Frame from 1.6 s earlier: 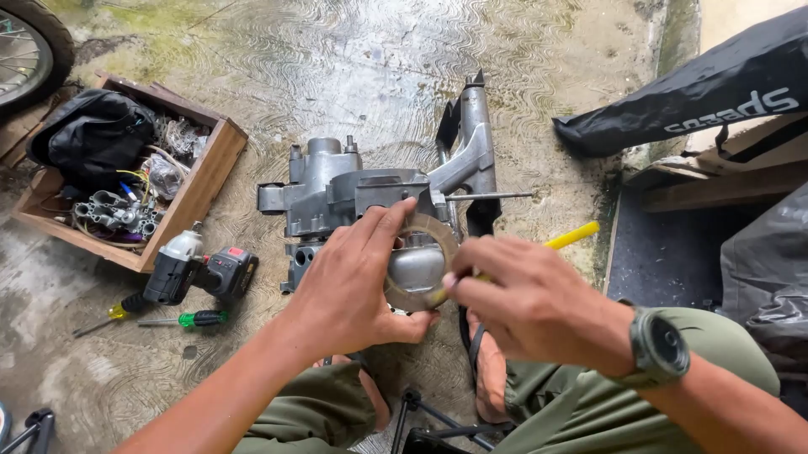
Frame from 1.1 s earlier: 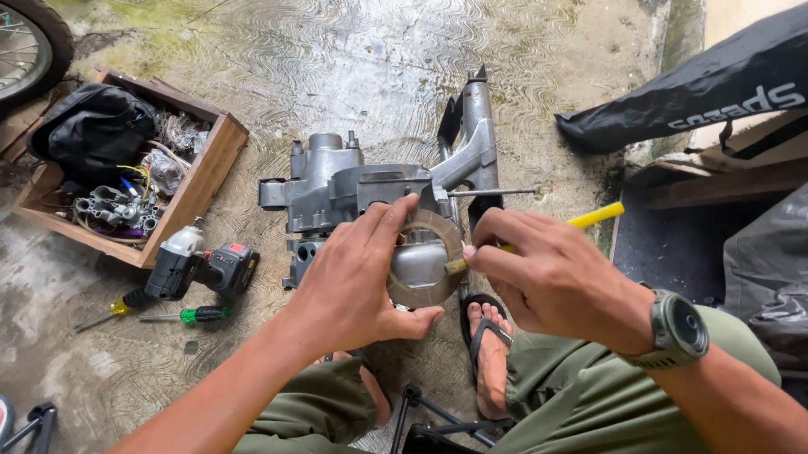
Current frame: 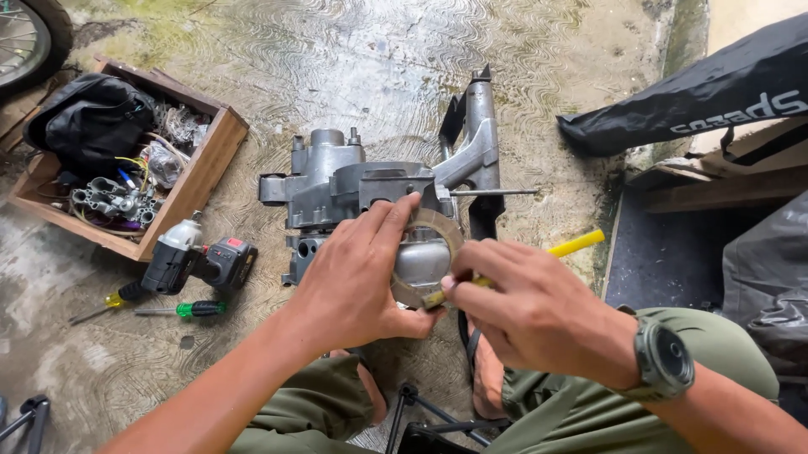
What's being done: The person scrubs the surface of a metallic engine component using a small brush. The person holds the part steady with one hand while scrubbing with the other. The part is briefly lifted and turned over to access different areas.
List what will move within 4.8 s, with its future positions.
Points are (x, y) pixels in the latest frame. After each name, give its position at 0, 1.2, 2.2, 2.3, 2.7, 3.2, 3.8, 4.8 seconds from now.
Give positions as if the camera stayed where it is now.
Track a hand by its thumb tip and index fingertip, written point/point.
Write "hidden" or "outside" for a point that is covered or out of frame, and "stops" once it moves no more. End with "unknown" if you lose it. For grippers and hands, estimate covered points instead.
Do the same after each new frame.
small yellow-handled brush: (563, 248) (581, 236) (579, 234) (566, 245) (571, 245) (577, 238) (582, 234) (573, 240)
right hand: (468, 292)/(462, 299) (478, 280)/(476, 284) (476, 274)/(474, 275) (466, 289)/(467, 293) (469, 289)/(470, 293) (476, 283)/(478, 288) (481, 276)/(487, 285) (478, 285)/(476, 295)

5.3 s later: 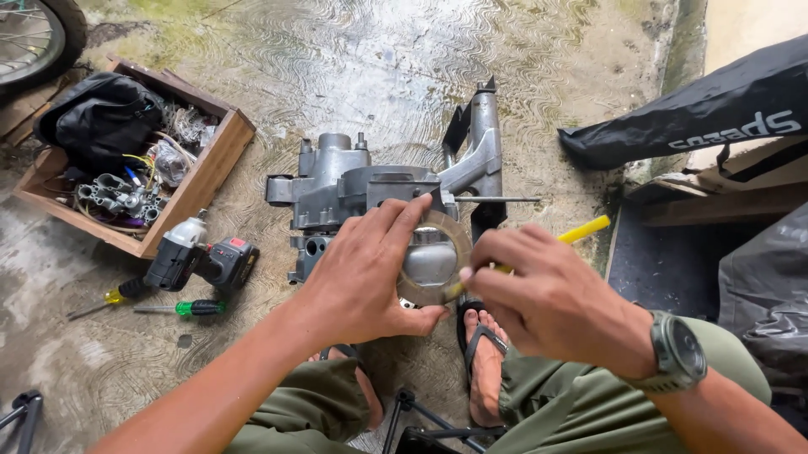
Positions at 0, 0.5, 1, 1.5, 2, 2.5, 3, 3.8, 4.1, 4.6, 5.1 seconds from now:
small yellow-handled brush: (571, 236) (577, 224) (569, 229) (556, 238) (592, 233) (591, 235) (579, 246) (574, 254) (576, 251) (572, 240) (568, 215)
right hand: (482, 288)/(474, 292) (493, 269)/(485, 278) (493, 283)/(482, 294) (478, 289)/(474, 297) (488, 260)/(486, 264) (489, 259)/(491, 269) (480, 278)/(486, 287) (474, 289)/(477, 294) (479, 290)/(479, 294) (478, 282)/(479, 289) (488, 265)/(475, 278)

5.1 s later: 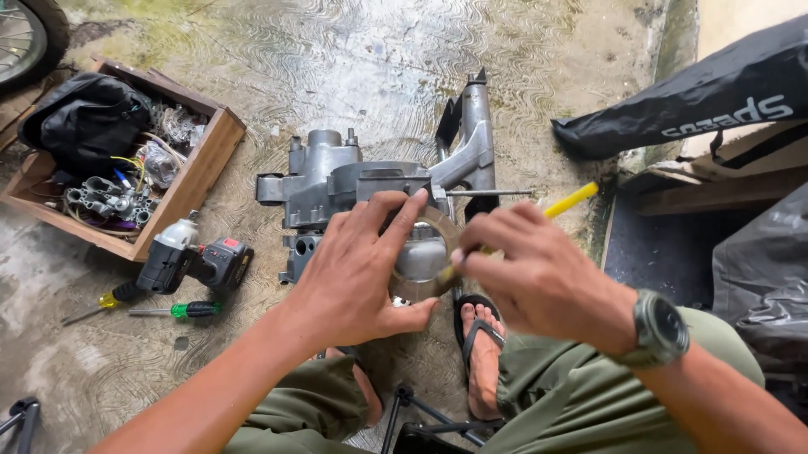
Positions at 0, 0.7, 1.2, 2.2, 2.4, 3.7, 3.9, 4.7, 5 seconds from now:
small yellow-handled brush: (557, 208) (560, 178) (549, 191) (546, 210) (572, 189) (616, 184) (614, 185) (569, 216) (569, 218)
right hand: (478, 261)/(465, 275) (499, 234)/(465, 253) (467, 259)/(455, 274) (476, 265)/(460, 284) (511, 242)/(474, 252) (524, 204)/(512, 206) (519, 211)/(508, 209) (479, 254)/(467, 254) (472, 259)/(466, 258)

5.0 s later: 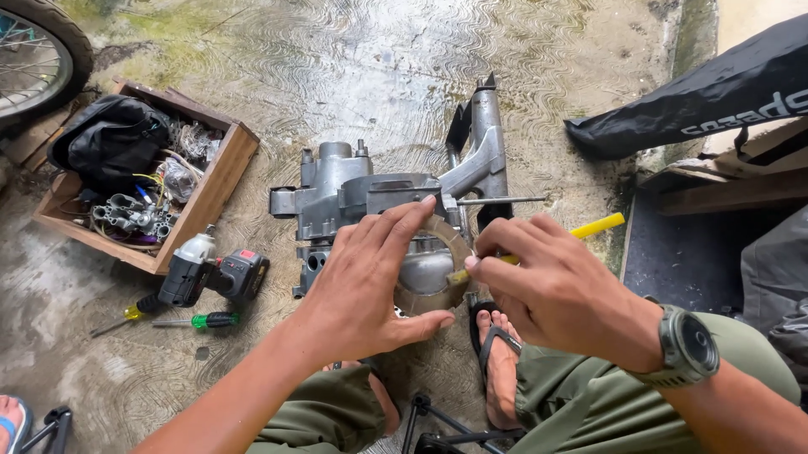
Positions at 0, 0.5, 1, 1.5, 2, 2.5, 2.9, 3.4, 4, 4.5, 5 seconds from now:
small yellow-handled brush: (582, 232) (572, 235) (563, 253) (581, 248) (578, 256) (586, 251) (596, 242) (586, 264) (590, 259) (576, 279) (594, 266)
right hand: (482, 276)/(477, 274) (485, 280)/(469, 287) (472, 300)/(461, 304) (475, 292)/(470, 294) (474, 296)/(470, 304) (474, 284)/(470, 283) (489, 266)/(483, 269) (473, 291)/(476, 296) (478, 282)/(485, 290) (458, 309)/(464, 307) (479, 290)/(477, 292)

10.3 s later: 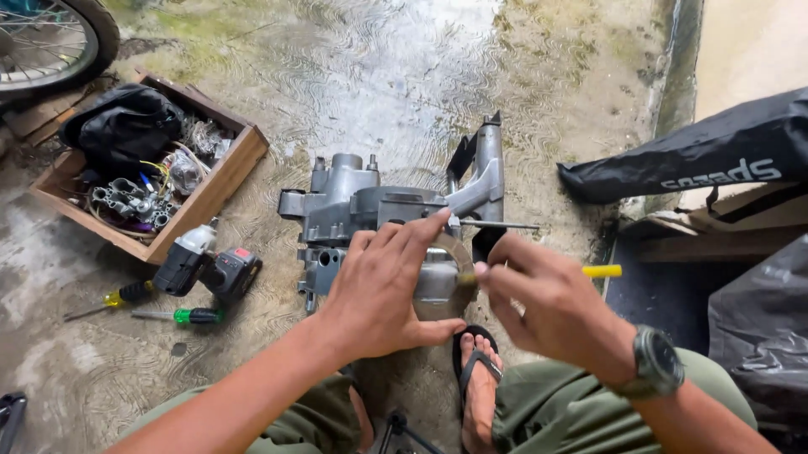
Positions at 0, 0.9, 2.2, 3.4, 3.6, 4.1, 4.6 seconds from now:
small yellow-handled brush: (591, 271) (593, 271) (588, 284) (584, 287) (597, 280) stops
right hand: (488, 282)/(484, 282) (491, 281)/(485, 284) (482, 303)/(480, 298) (479, 309)/(486, 313) (490, 294)/(490, 295) stops

